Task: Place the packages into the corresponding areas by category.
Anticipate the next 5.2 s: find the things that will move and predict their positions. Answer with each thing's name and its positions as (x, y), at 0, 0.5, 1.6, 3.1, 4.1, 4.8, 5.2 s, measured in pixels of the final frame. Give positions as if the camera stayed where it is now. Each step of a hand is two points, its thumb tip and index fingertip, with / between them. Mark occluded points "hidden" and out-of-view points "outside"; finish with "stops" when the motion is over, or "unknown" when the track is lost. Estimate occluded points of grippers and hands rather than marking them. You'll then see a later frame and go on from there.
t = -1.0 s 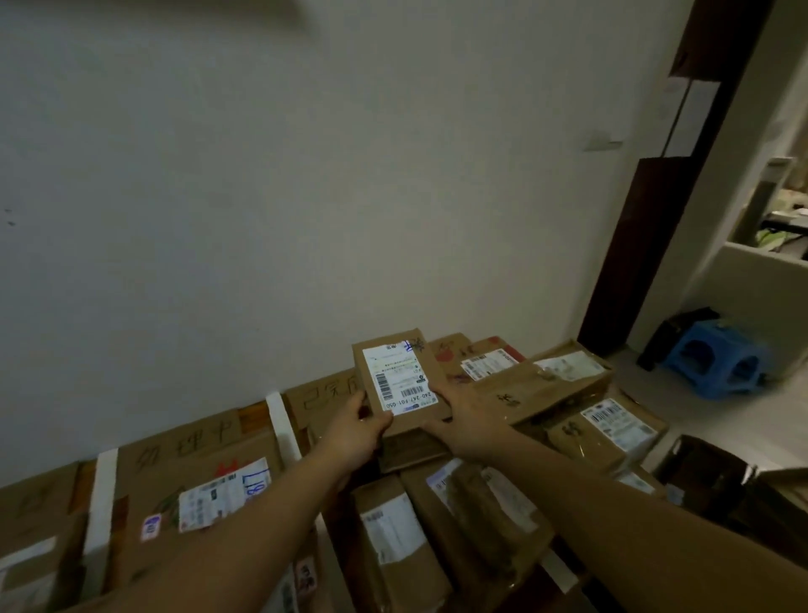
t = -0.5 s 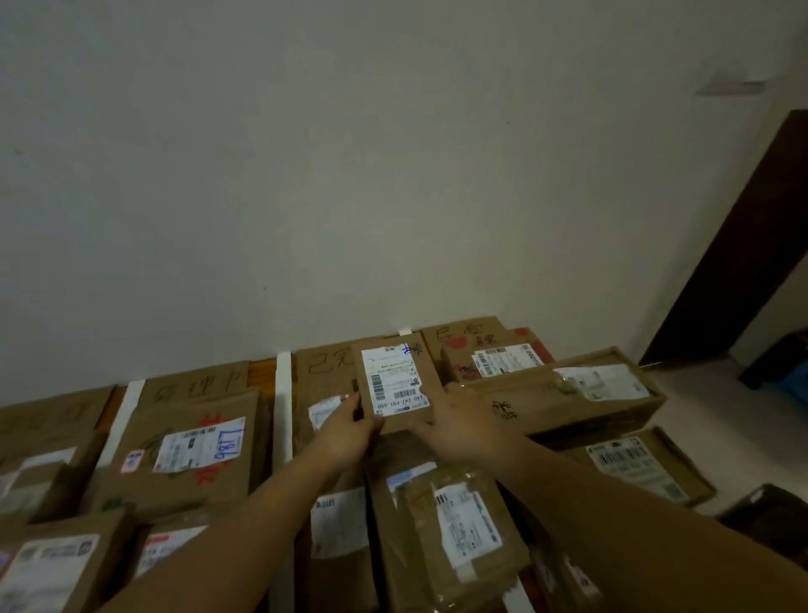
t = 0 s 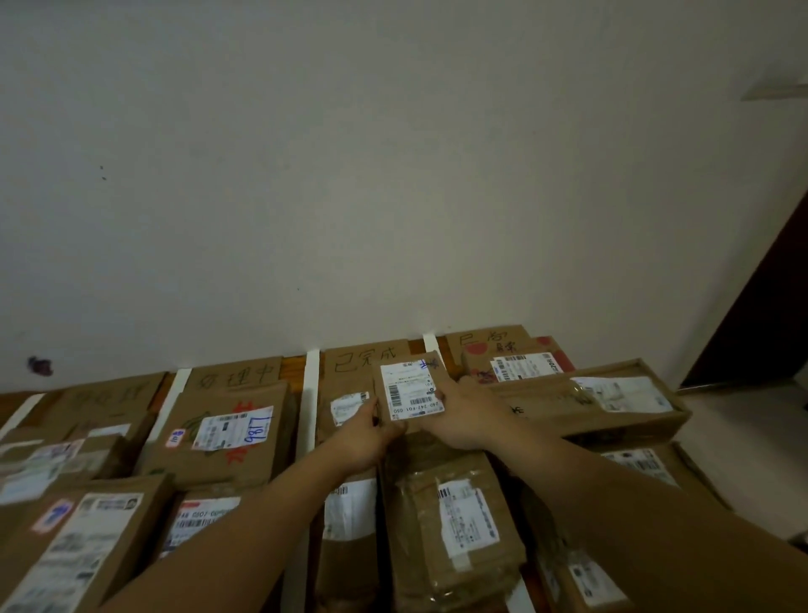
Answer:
cardboard box with blue scribble on its white label: (412, 389) hidden hidden hidden hidden hidden (427, 400)
left hand: (406, 419)/(397, 390) (241, 412)/(224, 379) outside outside outside outside outside
right hand: (405, 411)/(417, 372) (283, 396)/(316, 353) outside outside outside outside outside

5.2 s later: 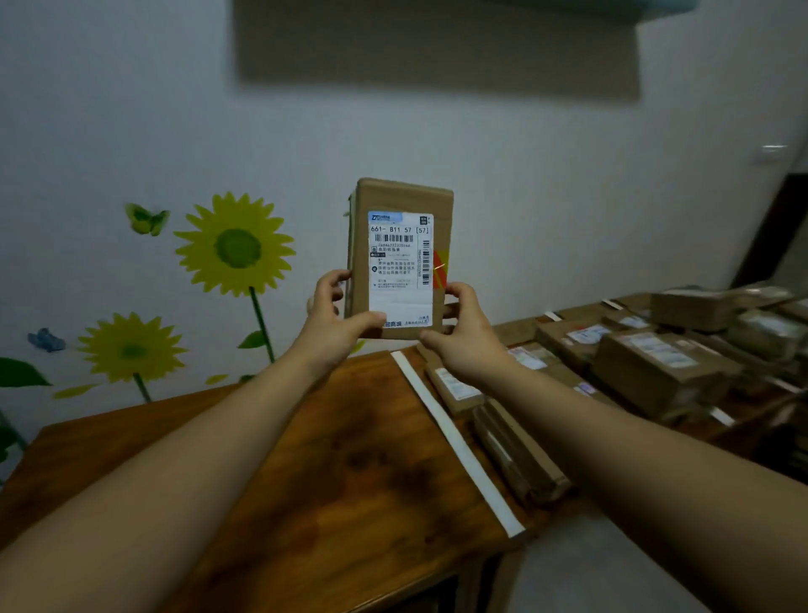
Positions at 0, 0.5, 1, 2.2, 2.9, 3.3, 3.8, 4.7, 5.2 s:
cardboard box with orange mark and blue-topped label: (400, 259) (540, 317) (654, 287) (780, 221) (770, 280) (756, 316) (741, 321) (742, 322) (756, 319)
left hand: (386, 312)/(352, 270) (499, 330)/(503, 306) (618, 317)/(607, 282) (770, 247)/(736, 226) (777, 293)/(742, 285) (769, 331)/(740, 329) (743, 334)/(711, 324) (758, 351)/(727, 323) (771, 337)/(732, 310)
right hand: (417, 332)/(435, 285) (567, 311)/(604, 281) (645, 319)/(703, 273) (798, 248)/(805, 207) (787, 319)/(762, 274) (778, 346)/(744, 316) (763, 347)/(732, 323) (769, 354)/(738, 317) (781, 340)/(748, 304)

